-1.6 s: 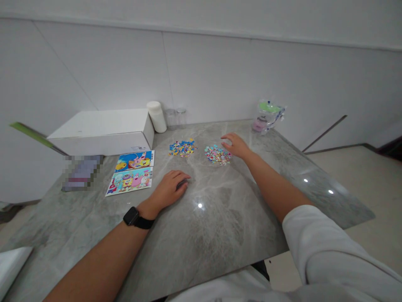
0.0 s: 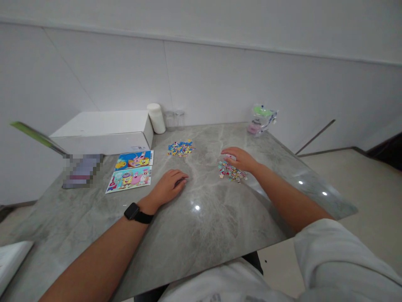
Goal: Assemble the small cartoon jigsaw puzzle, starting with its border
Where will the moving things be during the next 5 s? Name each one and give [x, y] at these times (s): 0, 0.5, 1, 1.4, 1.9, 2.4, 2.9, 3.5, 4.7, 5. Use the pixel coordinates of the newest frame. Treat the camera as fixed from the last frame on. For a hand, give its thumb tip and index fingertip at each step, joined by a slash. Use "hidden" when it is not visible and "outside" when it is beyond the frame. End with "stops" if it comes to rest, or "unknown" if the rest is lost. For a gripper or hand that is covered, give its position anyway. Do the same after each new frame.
dark blue puzzle piece: hidden hidden hidden [193, 166] [183, 171] [181, 171] [182, 171] [185, 170] [170, 189] [171, 190]
left hand: [186, 181]/[189, 179] [185, 181]/[188, 180] [185, 182]/[188, 180] [179, 175]/[180, 175] [181, 173]/[180, 177] [180, 172]/[180, 174] [180, 172]/[179, 175] [181, 175]/[181, 175] [169, 195]/[170, 189] [170, 192]/[169, 190]
right hand: [224, 160]/[220, 156] [225, 168]/[223, 168] [224, 177]/[224, 177] [194, 168]/[195, 169] [186, 172]/[186, 173] [186, 173]/[184, 175] [185, 173]/[183, 171] [186, 169]/[187, 171] [189, 170]/[184, 162] [189, 171]/[185, 160]

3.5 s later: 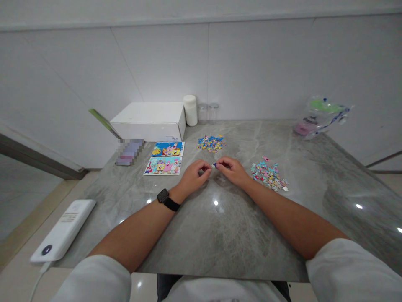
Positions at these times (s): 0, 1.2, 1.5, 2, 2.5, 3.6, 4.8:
dark blue puzzle piece: [214, 166] [197, 183] [197, 183] stops
mint green puzzle piece: hidden hidden hidden hidden hidden [255, 163] [237, 161]
left hand: [210, 171]/[210, 171] [195, 188]/[197, 182] [196, 185]/[196, 184] [199, 187]/[197, 186] [203, 158]/[198, 161] [209, 165]/[207, 162] [218, 163]/[217, 162]
right hand: [216, 166]/[216, 168] [218, 167]/[214, 158] [218, 168]/[215, 156] [220, 167]/[216, 155] [254, 130]/[249, 129] [261, 167]/[254, 164] [237, 161]/[236, 161]

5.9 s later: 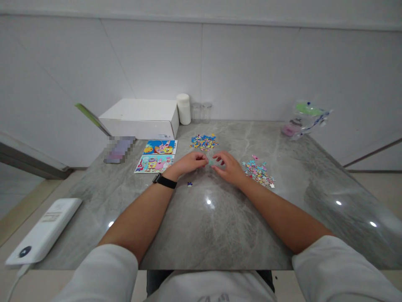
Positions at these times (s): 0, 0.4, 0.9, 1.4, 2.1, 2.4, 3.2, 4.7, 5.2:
turquoise puzzle piece: hidden hidden hidden hidden hidden hidden hidden [269, 160] [215, 133]
left hand: [208, 164]/[207, 166] [202, 154]/[199, 159] [202, 160]/[202, 161] [204, 161]/[201, 161] [200, 153]/[199, 154] [200, 153]/[200, 150] [201, 154]/[203, 153] [201, 154]/[203, 155] [200, 141]/[200, 143]
right hand: [213, 166]/[212, 160] [212, 165]/[209, 163] [208, 167]/[206, 165] [209, 167]/[207, 165] [213, 164]/[210, 160] [253, 137]/[252, 133] [260, 173]/[259, 169] [270, 160]/[267, 160] [217, 137]/[214, 134]

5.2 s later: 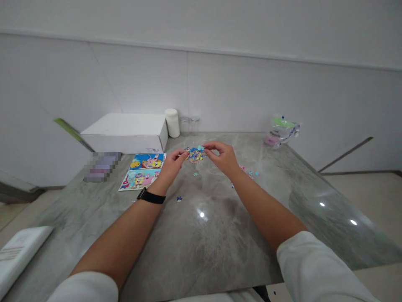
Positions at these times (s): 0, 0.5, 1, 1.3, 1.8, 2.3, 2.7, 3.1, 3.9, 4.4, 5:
turquoise puzzle piece: [201, 148] [195, 153] [197, 154] [199, 159] [205, 165] [210, 173] stops
left hand: [187, 154]/[188, 156] [195, 152]/[191, 157] [198, 155]/[194, 159] [198, 158]/[195, 162] [192, 156]/[191, 160] [193, 163]/[193, 164] [194, 161]/[193, 161] [195, 160]/[192, 158] stops
right hand: [204, 150]/[201, 148] [197, 156]/[197, 155] [199, 153]/[199, 156] [197, 156]/[199, 158] [205, 161]/[206, 164] [212, 167]/[212, 167] [213, 167]/[211, 164] [245, 153]/[244, 150] [253, 192]/[249, 188] [270, 182]/[267, 181] [254, 170]/[250, 168]

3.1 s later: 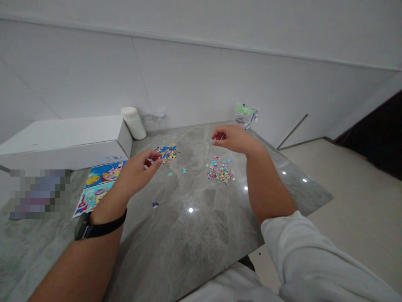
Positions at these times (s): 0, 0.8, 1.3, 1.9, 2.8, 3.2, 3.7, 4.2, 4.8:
left hand: [162, 160]/[160, 158] [159, 158]/[156, 156] [158, 159]/[156, 155] [159, 161]/[159, 155] [168, 164]/[167, 159] [168, 164]/[166, 157] [168, 165]/[167, 158] stops
right hand: [213, 143]/[212, 141] [228, 178]/[224, 175] [240, 165]/[238, 165] [226, 158]/[222, 157] [211, 155]/[209, 155] [211, 162]/[210, 161] [215, 159]/[214, 159] [215, 158]/[213, 158] [215, 168]/[213, 167]

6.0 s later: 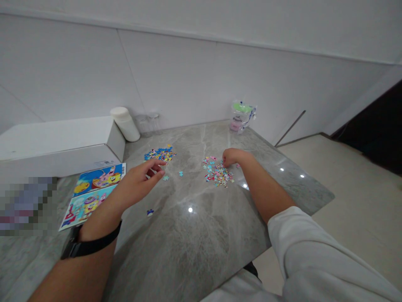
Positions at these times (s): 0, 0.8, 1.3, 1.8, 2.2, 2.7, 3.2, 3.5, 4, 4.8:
pink puzzle piece: hidden [217, 155] [137, 173] [157, 166] [228, 164] [232, 168] stops
pink and white patterned puzzle piece: hidden hidden hidden hidden hidden hidden [229, 172] [223, 164] [154, 162] [147, 153]
left hand: [166, 171]/[166, 167] [166, 172]/[166, 168] [165, 171]/[166, 173] [167, 171]/[167, 174] [170, 172]/[169, 174] [169, 173]/[169, 174] [169, 174]/[169, 174] [168, 173]/[169, 172] [158, 165]/[153, 172] [153, 160]/[149, 159]
right hand: [225, 169]/[225, 166] [220, 158]/[218, 158] [171, 164]/[167, 160] [180, 159]/[178, 157] [231, 165]/[229, 162] [233, 164]/[230, 164] [232, 177]/[231, 174] [223, 167]/[224, 164] [152, 166]/[153, 162] [142, 150]/[151, 153]

